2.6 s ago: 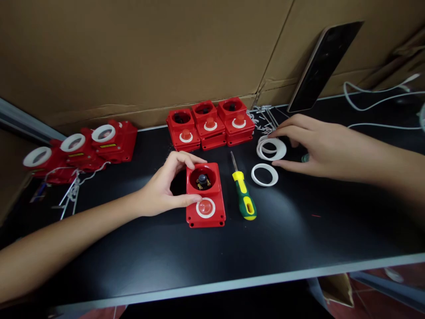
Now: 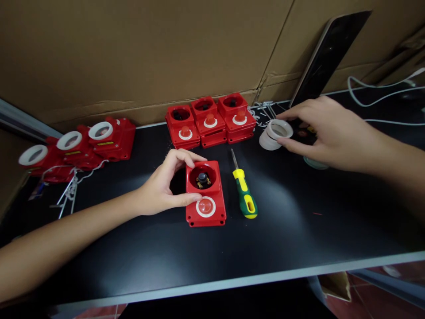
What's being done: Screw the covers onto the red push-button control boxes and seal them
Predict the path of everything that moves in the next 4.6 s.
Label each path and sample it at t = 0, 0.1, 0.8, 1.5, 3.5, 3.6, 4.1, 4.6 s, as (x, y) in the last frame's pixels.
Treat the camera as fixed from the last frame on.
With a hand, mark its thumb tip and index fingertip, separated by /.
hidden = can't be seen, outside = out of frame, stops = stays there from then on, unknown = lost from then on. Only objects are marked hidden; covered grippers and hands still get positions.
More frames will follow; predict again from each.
red push-button box with open round socket: (205, 193) (205, 193) (204, 194) (199, 183) (143, 149) (146, 149) (148, 142) (153, 140)
left hand: (201, 202)/(192, 172) (201, 202)/(192, 172) (203, 201)/(198, 165) (201, 189)/(192, 151) unknown

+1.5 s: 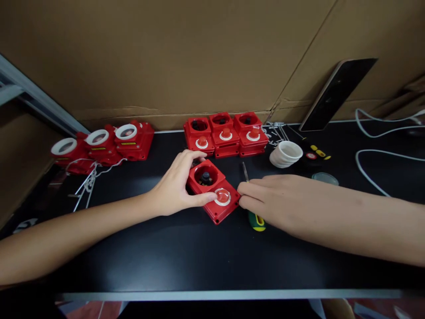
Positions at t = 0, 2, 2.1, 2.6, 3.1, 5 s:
red push-button box with open round socket: (214, 190) (165, 150) (167, 150) (169, 144) (175, 143) (176, 136)
red control box with white-rimmed cover: (134, 140) hidden hidden hidden hidden (184, 183)

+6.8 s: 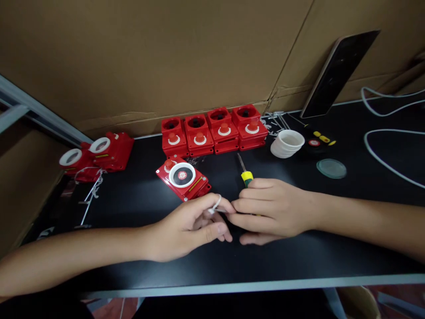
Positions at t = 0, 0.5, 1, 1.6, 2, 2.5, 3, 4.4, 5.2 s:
red control box with white-rimmed cover: (184, 181) (195, 189) (174, 184) (155, 179) stops
small metal T-shaped hammer: (222, 213) (229, 209) (225, 200) (229, 198) (231, 202) (226, 199) (227, 197) (222, 199) (234, 213)
left hand: (232, 228)/(232, 219) (202, 211)/(210, 194) (191, 200)/(194, 185) (221, 201)/(215, 208) (223, 208)/(219, 217) (214, 193)/(217, 195) (217, 203)/(215, 203) (213, 200)/(215, 199) (218, 210)/(212, 206)
right hand: (239, 238)/(234, 220) (237, 209)/(230, 207) (235, 201)/(229, 202) (238, 202)/(229, 202) (240, 204)/(236, 206) (237, 199)/(232, 200) (238, 197)/(233, 198) (224, 207)/(238, 214) (234, 215)/(249, 223)

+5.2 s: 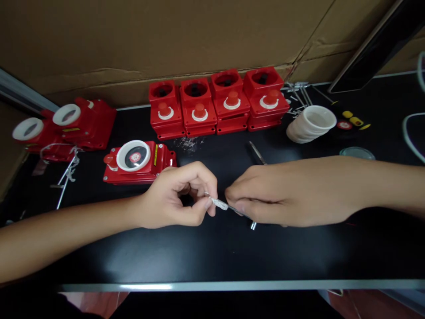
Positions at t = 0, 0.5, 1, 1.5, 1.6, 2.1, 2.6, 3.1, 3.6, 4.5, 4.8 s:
small metal T-shaped hammer: (238, 213) (232, 201) (237, 205) (237, 204) (237, 204) (237, 203) (232, 199) (229, 197) (228, 194) (231, 193) (227, 193)
white knotted string: (219, 204) (217, 202) (216, 204) (218, 205) (220, 204) (222, 202) (220, 198) (217, 194) (219, 191) (220, 190) (216, 186)
left hand: (217, 206)/(210, 202) (216, 205)/(210, 206) (216, 204)/(212, 210) (215, 205)/(220, 208) (218, 207)/(219, 207) (222, 209)/(219, 199) (218, 203)/(215, 200) (218, 202)/(214, 197) (216, 197)/(214, 197) (218, 197)/(212, 199) (217, 196)/(205, 201)
right hand: (235, 211)/(252, 221) (219, 208)/(228, 202) (220, 208)/(227, 207) (224, 201)/(232, 207) (225, 200)/(232, 207) (229, 202)/(238, 206) (232, 205)/(242, 201) (227, 195)/(231, 199) (222, 200)/(233, 192) (235, 191)/(253, 192) (228, 185)/(244, 182)

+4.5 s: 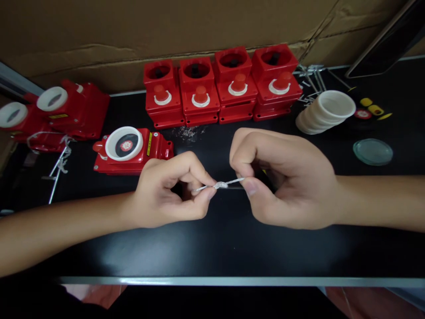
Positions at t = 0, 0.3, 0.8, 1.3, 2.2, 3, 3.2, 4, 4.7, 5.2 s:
white knotted string: (222, 184) (217, 180) (217, 177) (217, 179) (217, 178) (214, 185) (211, 184) (210, 181) (209, 178) (209, 177)
left hand: (219, 192)/(212, 194) (218, 191)/(205, 196) (217, 193)/(207, 200) (217, 193)/(211, 197) (217, 194)/(219, 204) (228, 208)/(201, 186) (233, 208)/(198, 180) (218, 197)/(200, 176) (219, 192)/(196, 169) (214, 191)/(196, 169)
right hand: (238, 186)/(259, 187) (230, 178)/(249, 175) (229, 195)/(230, 195) (224, 187)/(228, 194) (226, 187)/(228, 196) (222, 184)/(221, 190) (220, 182)/(218, 188) (214, 183)/(218, 188) (216, 176)/(217, 183) (219, 173)/(216, 180)

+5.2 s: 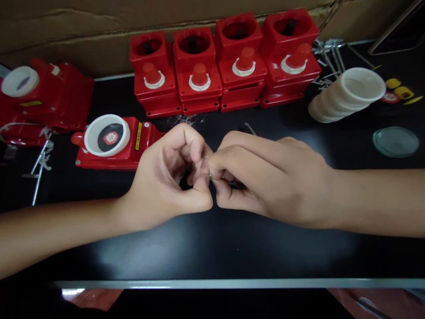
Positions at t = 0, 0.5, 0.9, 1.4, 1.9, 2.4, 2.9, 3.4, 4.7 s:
small metal T-shaped hammer: (234, 184) (235, 187) (234, 183) (232, 184) (231, 185) (236, 186) (228, 191) (303, 104) (339, 48)
white knotted string: (210, 175) (211, 177) (210, 175) (214, 174) (219, 172) (234, 160) (224, 181) (235, 140) (210, 187)
left hand: (216, 190)/(195, 166) (213, 193)/(195, 168) (210, 190)/(195, 167) (206, 190)/(197, 170) (205, 185)/(194, 167) (197, 191)/(222, 166) (197, 185)/(198, 187) (195, 185)/(195, 190) (198, 192)/(200, 193)
right hand: (221, 170)/(217, 176) (224, 174)/(219, 181) (221, 172)/(217, 177) (222, 177)/(217, 181) (240, 171)/(245, 186) (263, 151)/(269, 150) (241, 189)/(250, 193) (329, 118)/(338, 134) (348, 40)/(362, 36)

